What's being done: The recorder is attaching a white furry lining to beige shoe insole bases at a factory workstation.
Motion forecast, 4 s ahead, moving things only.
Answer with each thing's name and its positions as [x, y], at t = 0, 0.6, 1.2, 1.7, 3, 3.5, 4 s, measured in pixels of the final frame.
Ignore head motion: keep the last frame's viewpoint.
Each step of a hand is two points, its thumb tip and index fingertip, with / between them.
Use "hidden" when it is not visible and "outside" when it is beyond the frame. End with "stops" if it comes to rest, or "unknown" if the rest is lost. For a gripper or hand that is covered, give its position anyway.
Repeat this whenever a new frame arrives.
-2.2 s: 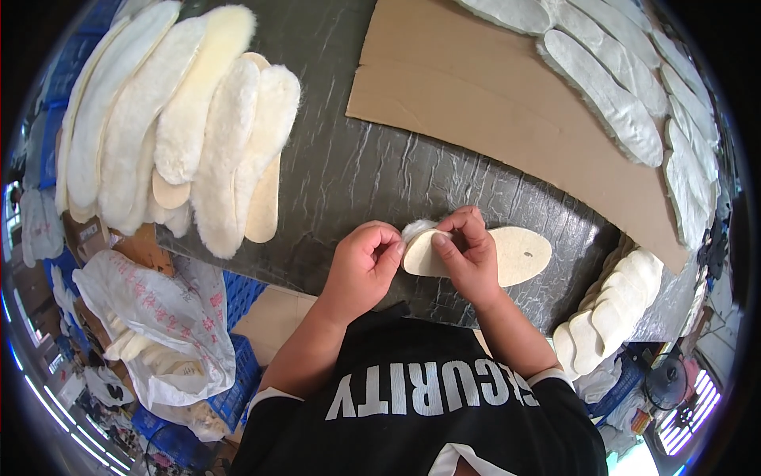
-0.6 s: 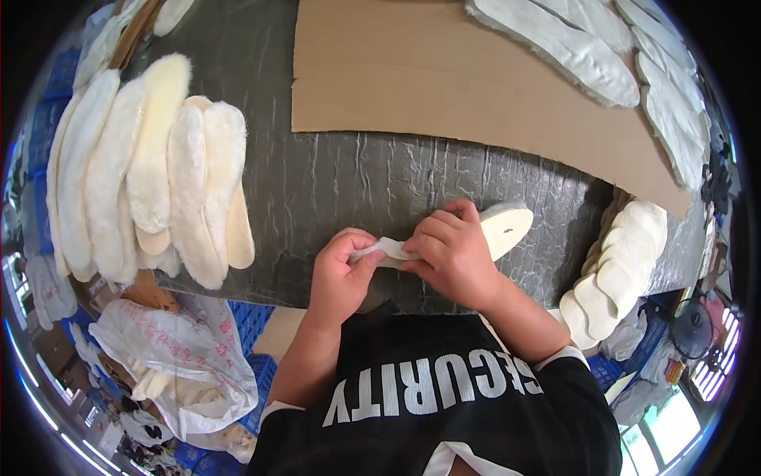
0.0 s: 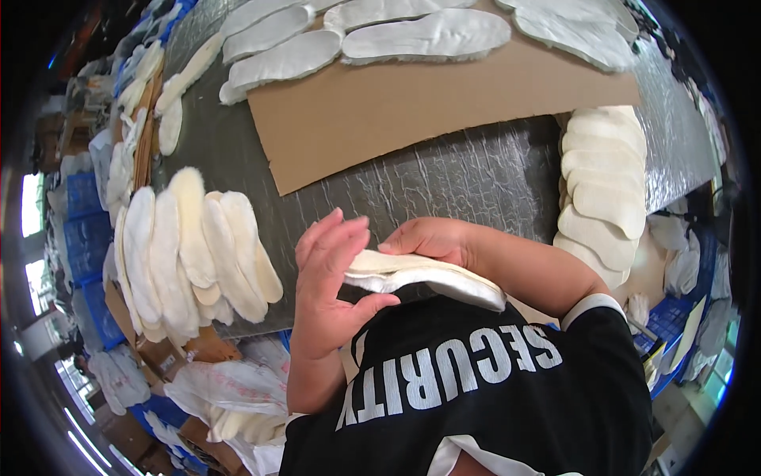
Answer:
beige insole with white fur lining: [422, 276] [441, 293] [415, 274] [434, 303] [400, 305] [404, 280] [433, 222]
left hand: [397, 301]/[369, 234] [402, 295]/[391, 276] [384, 290]/[378, 273] [388, 288]/[382, 284] [378, 302]/[374, 287] [319, 269]/[316, 263] [372, 251]/[369, 238]
right hand: [378, 242]/[370, 262] [389, 259]/[383, 272] [410, 289]/[417, 279] [397, 280]/[404, 279] [398, 302]/[390, 289] [449, 279]/[455, 262] [445, 259]/[444, 235]

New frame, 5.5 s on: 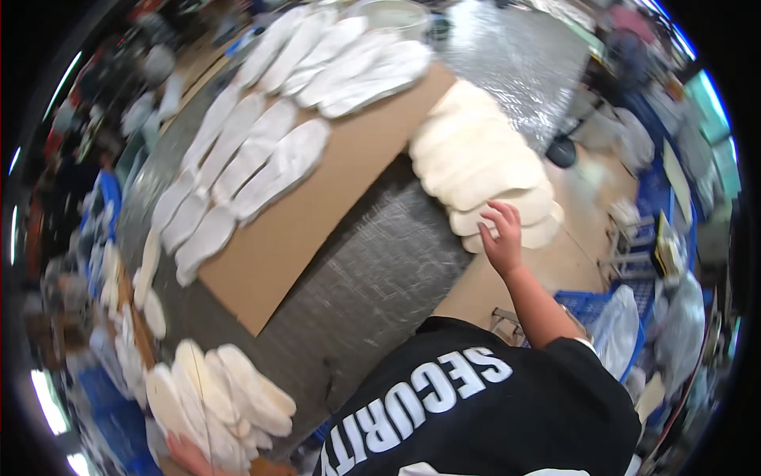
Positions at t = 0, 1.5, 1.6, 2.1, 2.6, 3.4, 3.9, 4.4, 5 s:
beige insole base: [497, 184] [345, 311] [336, 317] [328, 337] [328, 339] [397, 316] [409, 276] [420, 264] [423, 262]
white furry lining: [283, 168] [283, 168] [283, 168] [335, 201] [406, 288] [411, 263] [420, 268] [423, 274] [425, 278]
left hand: [177, 437]/[166, 432] [323, 332]/[324, 311] [317, 339]/[316, 329] [326, 362]/[329, 342] [331, 368]/[340, 326] [392, 359]/[375, 329] [388, 336]/[379, 309] [390, 330]/[382, 305] [389, 328]/[383, 303]
right hand: [481, 226]/[484, 217] [380, 269]/[379, 261] [352, 197]/[354, 199] [382, 206]/[384, 208] [439, 267]/[444, 253] [420, 288]/[411, 280] [436, 272]/[424, 263] [433, 277]/[418, 267] [433, 277]/[418, 266]

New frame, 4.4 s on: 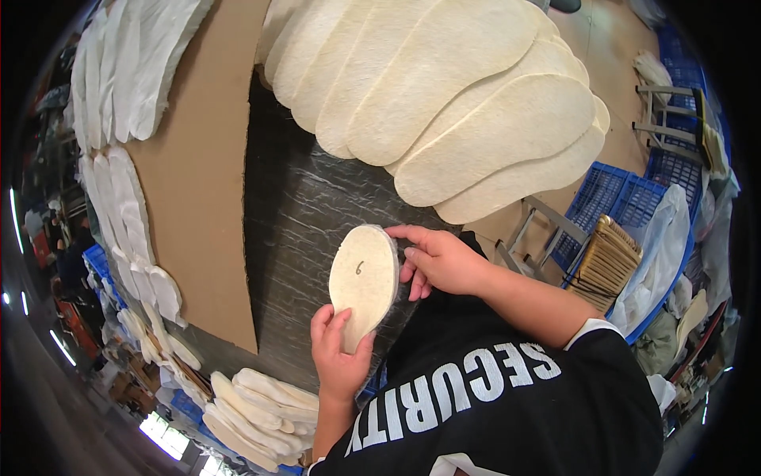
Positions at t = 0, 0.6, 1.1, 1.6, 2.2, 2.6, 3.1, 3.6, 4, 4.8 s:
white furry lining: [391, 256] [394, 263] [398, 264] [388, 280] [382, 245] [390, 255] [393, 261] [395, 264] [395, 266] [347, 273]
left hand: [369, 337]/[349, 313] [367, 335]/[349, 311] [366, 337]/[347, 310] [360, 342]/[349, 312] [360, 342]/[335, 317] [359, 337]/[336, 309] [359, 331]/[335, 302] [364, 331]/[338, 301] [368, 330]/[341, 297] [392, 326]/[361, 293]
right hand: [407, 254]/[386, 237] [406, 255]/[385, 238] [404, 253]/[381, 230] [397, 264]/[400, 261] [415, 254]/[400, 233] [403, 238]/[374, 223] [402, 239]/[374, 226] [404, 240]/[375, 224] [407, 244]/[376, 226] [426, 250]/[411, 216]

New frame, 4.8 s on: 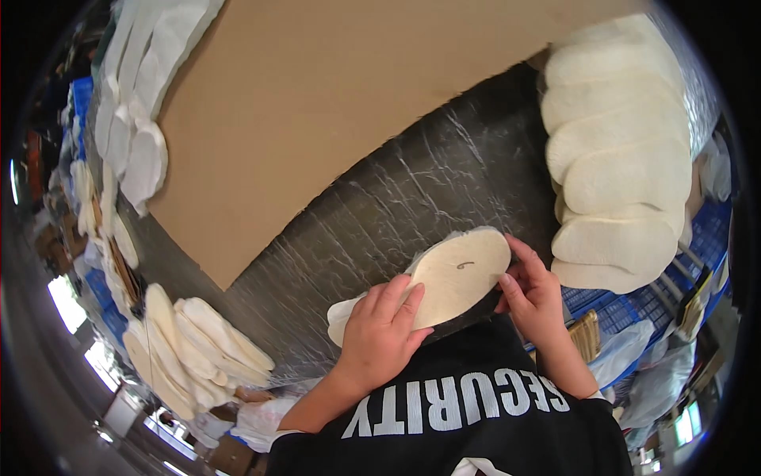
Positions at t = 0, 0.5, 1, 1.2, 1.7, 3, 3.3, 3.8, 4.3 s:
beige insole base: [430, 286] [433, 288] [418, 296] [414, 293] [416, 287] [403, 298] [413, 293] [408, 302] [404, 302]
white furry lining: [416, 262] [348, 308] [381, 288] [373, 286] [349, 292] [349, 302] [348, 301] [346, 309] [366, 301]
left hand: [424, 333]/[419, 290] [430, 339]/[426, 289] [378, 329]/[360, 300] [351, 309]/[343, 302] [311, 303]/[316, 298] [344, 318]/[351, 315] [344, 324]/[346, 324] [349, 327]/[340, 313] [357, 326]/[347, 317]
right hand: [500, 279]/[503, 240] [490, 308]/[506, 254] [452, 326]/[415, 269] [449, 320]/[412, 267] [378, 310]/[362, 299] [378, 287]/[377, 280] [378, 287]/[375, 281] [378, 305]/[374, 301] [392, 312]/[385, 289]

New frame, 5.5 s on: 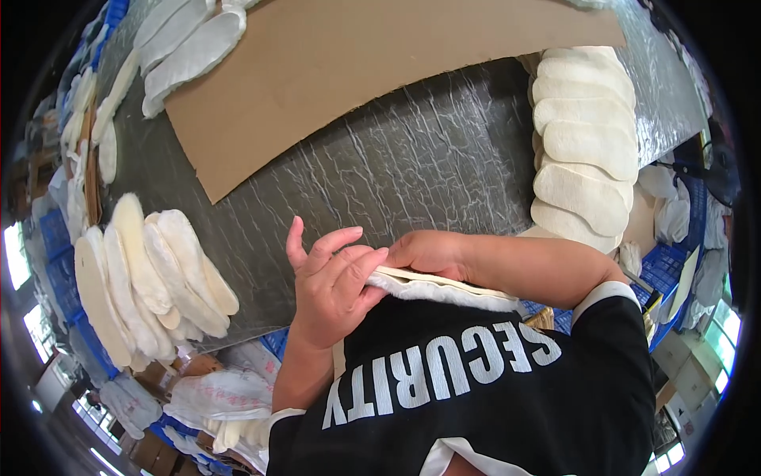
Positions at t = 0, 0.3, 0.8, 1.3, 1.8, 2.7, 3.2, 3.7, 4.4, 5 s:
beige insole base: [434, 280] [436, 287] [443, 294] [425, 268] hidden hidden hidden hidden hidden hidden
white furry lining: [434, 294] [437, 300] [443, 306] [431, 289] [382, 239] [86, 312] hidden hidden hidden [89, 308]
beige insole base: [581, 198] [581, 198] [581, 198] [581, 198] [581, 198] [581, 198] [566, 191] [572, 188] [570, 175] [358, 220]
left hand: [384, 279]/[385, 253] [397, 290]/[385, 261] [401, 304]/[394, 280] [397, 292]/[389, 279] [388, 261]/[368, 218] [97, 326]/[87, 321] [193, 170]/[194, 142] [527, 209]/[550, 178] [539, 194]/[544, 168] [322, 237]/[318, 218]
right hand: [374, 263]/[369, 279] [374, 283]/[378, 292] [376, 287]/[378, 295] [393, 231]/[385, 247] [397, 284]/[381, 215] [496, 202]/[495, 190] [605, 223]/[613, 219] [601, 214]/[601, 214] [585, 229]/[594, 232] [427, 196]/[426, 182]

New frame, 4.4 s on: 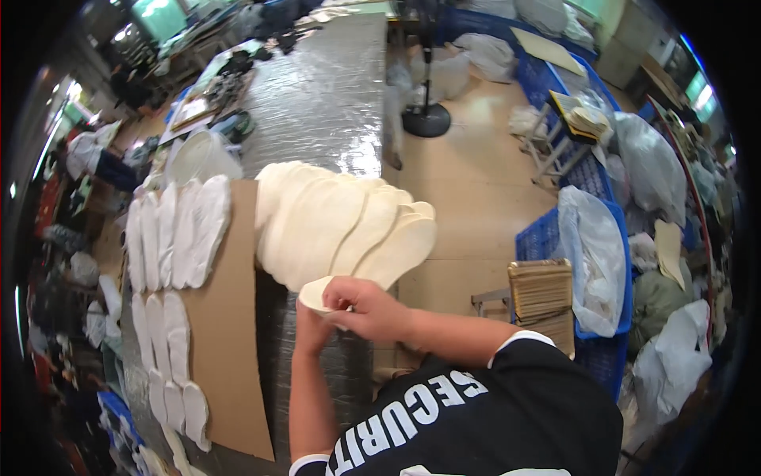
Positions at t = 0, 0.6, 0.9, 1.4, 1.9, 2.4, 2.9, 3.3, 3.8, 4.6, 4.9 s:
beige insole base: [317, 295] [326, 407] [344, 437] [337, 453] [311, 438] [345, 407] [343, 409] [342, 409] [342, 408] [345, 408] [338, 406]
white furry lining: [196, 414] [196, 414] [196, 414] [207, 422] [333, 400] [329, 368] stops
left hand: [344, 303]/[335, 286] [329, 430]/[319, 425] [353, 464]/[350, 443] outside/[354, 458] [339, 474]/[310, 459] [361, 441]/[333, 423] [358, 441]/[331, 422] [356, 441]/[330, 422] [357, 439]/[330, 420] [363, 438]/[333, 418] [366, 435]/[336, 416]
right hand: [329, 318]/[333, 311] [320, 373]/[314, 369] [256, 391]/[259, 387] [231, 405]/[236, 406] [351, 361]/[351, 359] [352, 362]/[343, 365] [350, 366]/[343, 372] [349, 367]/[342, 372] [350, 368]/[342, 373] [348, 370]/[340, 372] [349, 400]/[315, 382]

